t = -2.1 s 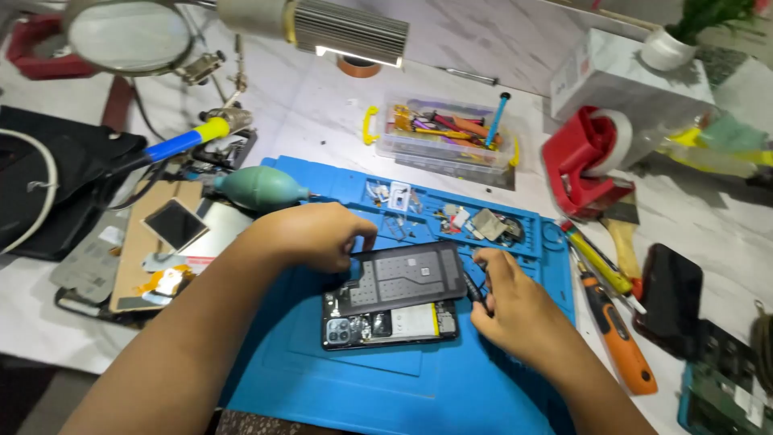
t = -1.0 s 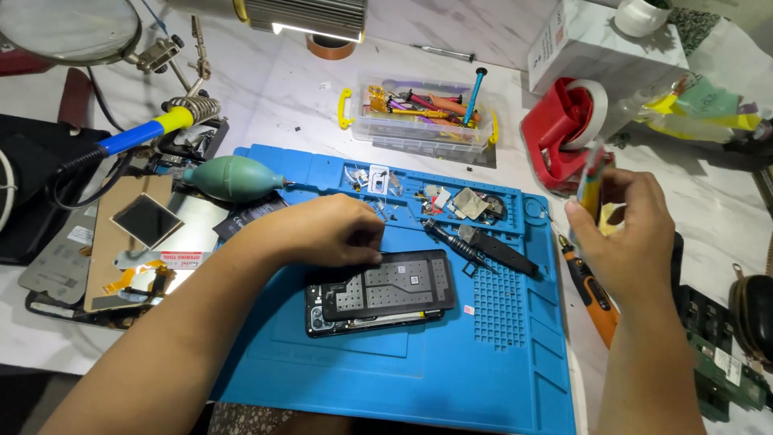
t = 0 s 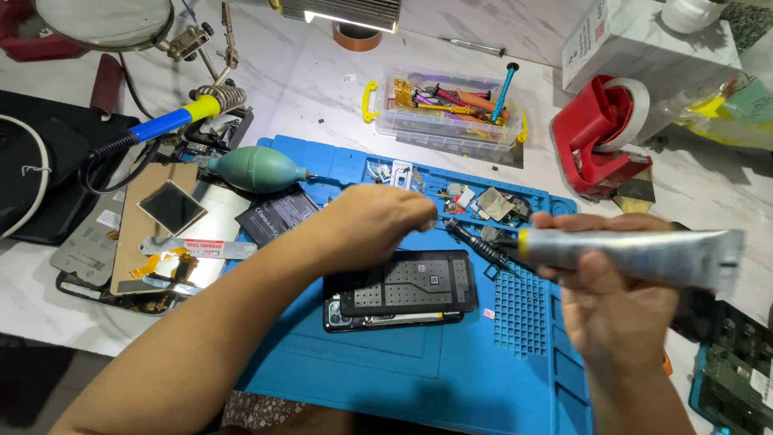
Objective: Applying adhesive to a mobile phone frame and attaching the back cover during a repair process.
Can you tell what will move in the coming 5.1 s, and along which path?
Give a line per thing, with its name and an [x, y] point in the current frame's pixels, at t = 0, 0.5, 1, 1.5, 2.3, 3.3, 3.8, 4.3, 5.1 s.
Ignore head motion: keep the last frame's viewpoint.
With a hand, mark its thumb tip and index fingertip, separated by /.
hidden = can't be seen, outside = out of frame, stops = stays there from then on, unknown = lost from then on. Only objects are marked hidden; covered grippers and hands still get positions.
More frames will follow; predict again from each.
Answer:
silver adhesive tube: [628, 254] [560, 249] [546, 244] [541, 244] [537, 244] [532, 247] [528, 253] [523, 265] [601, 247]
left hand: [408, 226]/[420, 229] [418, 238]/[399, 234] [393, 249]/[381, 240] [392, 255]/[382, 249] [392, 256]/[379, 251] [390, 257]/[379, 251] [390, 256]/[378, 251] [388, 256]/[377, 251] [395, 253]/[375, 240]
right hand: [590, 256]/[614, 228] [524, 251]/[529, 235] [514, 242]/[520, 233] [508, 242]/[517, 231] [505, 244]/[511, 232] [500, 245]/[506, 236] [496, 256]/[502, 247] [492, 271]/[495, 258] [572, 236]/[585, 213]

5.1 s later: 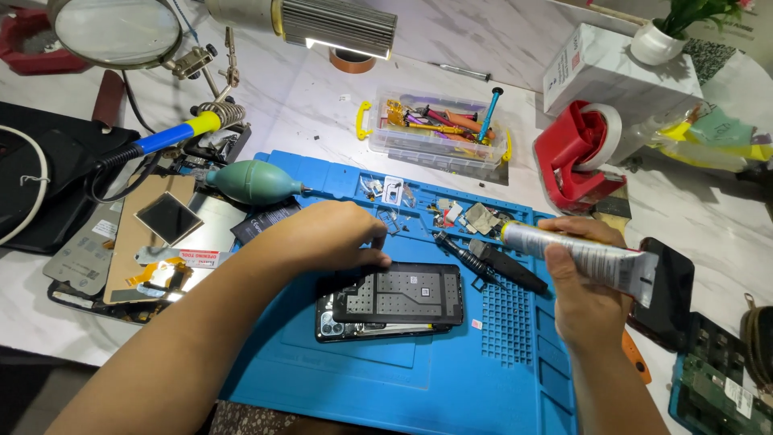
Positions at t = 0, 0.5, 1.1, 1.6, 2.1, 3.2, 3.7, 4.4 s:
silver adhesive tube: [577, 257] [487, 279] [459, 289] [473, 284] [493, 273] [548, 275] [458, 315] [486, 308]
black phone back cover: [397, 295] [404, 302] [417, 316] [416, 308] [417, 304] stops
left hand: [388, 265]/[369, 253] [348, 268]/[345, 269] [369, 279]/[362, 274] [363, 279]/[358, 275] [366, 279]/[357, 274] [359, 276]/[354, 272] stops
right hand: [551, 248]/[563, 227] [476, 278]/[476, 267] [443, 286]/[448, 278] [459, 280]/[463, 275] [473, 271]/[478, 265] [528, 271]/[530, 263] [439, 316]/[441, 309] [463, 312]/[466, 304]

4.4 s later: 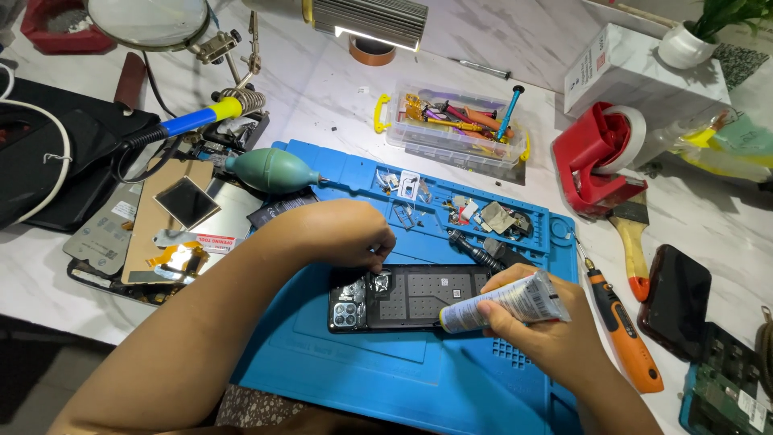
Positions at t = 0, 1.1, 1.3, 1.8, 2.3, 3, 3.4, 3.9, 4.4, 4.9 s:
silver adhesive tube: [504, 306] [561, 303] [605, 293] [476, 298] [458, 302] [450, 296] [479, 292] [455, 296] [466, 294] [476, 298]
black phone back cover: [429, 296] [428, 298] [437, 298] [439, 314] [429, 316] [428, 317] [437, 312] stops
left hand: [374, 265]/[367, 265] [373, 267]/[366, 263] [384, 269]/[373, 266] [392, 261]/[392, 260] [405, 265]/[406, 265] [376, 300]/[361, 261] [376, 299]/[362, 261] [380, 297]/[363, 262] [379, 299]/[363, 261] [385, 288]/[366, 258]
right hand: [481, 309]/[483, 301] [540, 307]/[542, 305] [580, 285]/[577, 278] [470, 303]/[464, 284] [450, 301]/[447, 285] [443, 295]/[440, 283] [472, 294]/[470, 280] [449, 299]/[448, 286] [460, 296]/[460, 281] [470, 299]/[466, 283]

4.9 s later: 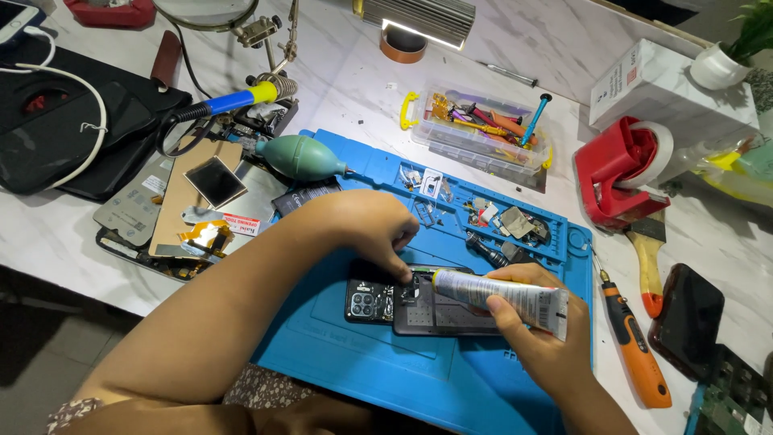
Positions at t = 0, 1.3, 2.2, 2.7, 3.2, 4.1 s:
silver adhesive tube: [500, 298] [466, 319] [471, 326] [475, 329] [495, 329] [520, 317]
black phone back cover: [455, 312] [453, 293] [457, 299] [455, 301] [460, 292] [463, 285]
left hand: [406, 282]/[389, 251] [404, 283]/[410, 252] stops
right hand: [494, 299]/[491, 283] [458, 321]/[455, 304] [462, 328]/[458, 317] [463, 329]/[458, 321] [483, 329]/[476, 322] [508, 315]/[502, 311]

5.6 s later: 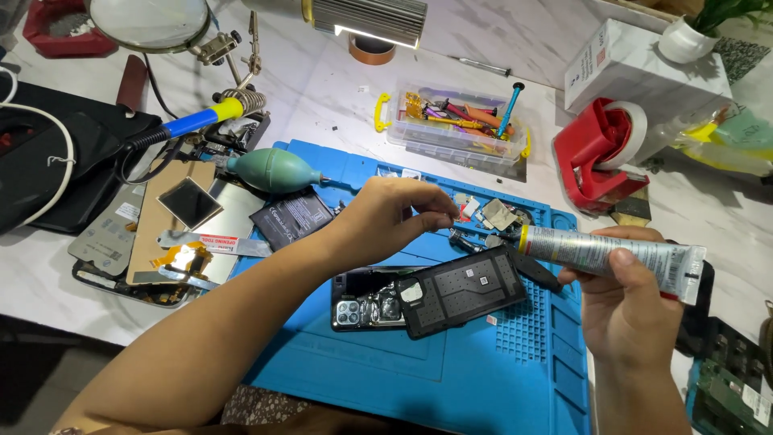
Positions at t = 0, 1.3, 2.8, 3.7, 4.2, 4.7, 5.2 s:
silver adhesive tube: [611, 256] [594, 258] [592, 257] [567, 262] [484, 263] [378, 223] [377, 222]
black phone back cover: [461, 292] [461, 292] [461, 292] [461, 292] [461, 292] [463, 304] [536, 255]
small white adhesive tube cap: [452, 226] [458, 243] [465, 242] [460, 249] [394, 239] [346, 232] [310, 227]
left hand: [449, 221]/[457, 217] [456, 249]/[471, 227] [465, 246]/[473, 229] [461, 253]/[485, 201] [437, 255]/[473, 240] [342, 226]/[363, 222] [483, 347]/[504, 184]
right hand: [617, 254]/[611, 245] [605, 255]/[591, 244] [601, 251]/[588, 239] [568, 263]/[559, 240] [474, 339]/[488, 265] [483, 330]/[456, 267] [499, 316]/[565, 219]

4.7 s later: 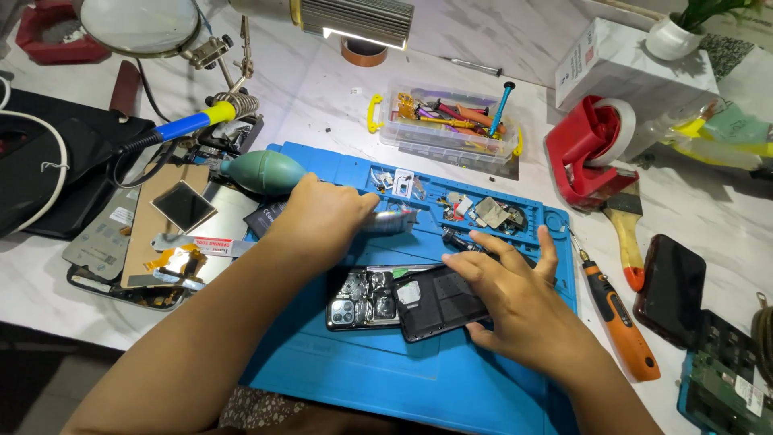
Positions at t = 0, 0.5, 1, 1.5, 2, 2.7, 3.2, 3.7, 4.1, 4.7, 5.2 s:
black phone back cover: [449, 300] [511, 247] [467, 304] [464, 357] [491, 348] [550, 231] [594, 231] [627, 225] [504, 244] [411, 301] [412, 303]
opened black smartphone body: [377, 298] [377, 298] [377, 298] [377, 298] [377, 298] [377, 298] [412, 302] [428, 308] [418, 311] [418, 311] [409, 316]
small white adhesive tube cap: [335, 231] [301, 227] [301, 227] [301, 227] [301, 227] [301, 227] [301, 227] [301, 227] [301, 227] hidden hidden
left hand: [334, 227]/[354, 221] [467, 341]/[484, 179] [425, 369]/[498, 264] [399, 405]/[531, 329] [405, 392]/[528, 273] [367, 265]/[381, 266] [404, 348]/[429, 269] [406, 338]/[457, 279] [420, 275]/[440, 241] [388, 257]/[393, 249] [351, 271]/[371, 269]
right hand: [474, 327]/[445, 264] [485, 311]/[548, 214] [545, 288]/[530, 258] [527, 360]/[471, 363] [551, 392]/[501, 321] [545, 325]/[530, 225] [570, 332]/[551, 222] [585, 327]/[585, 219] [511, 317]/[531, 233] [438, 349]/[427, 287] [442, 348]/[429, 284]

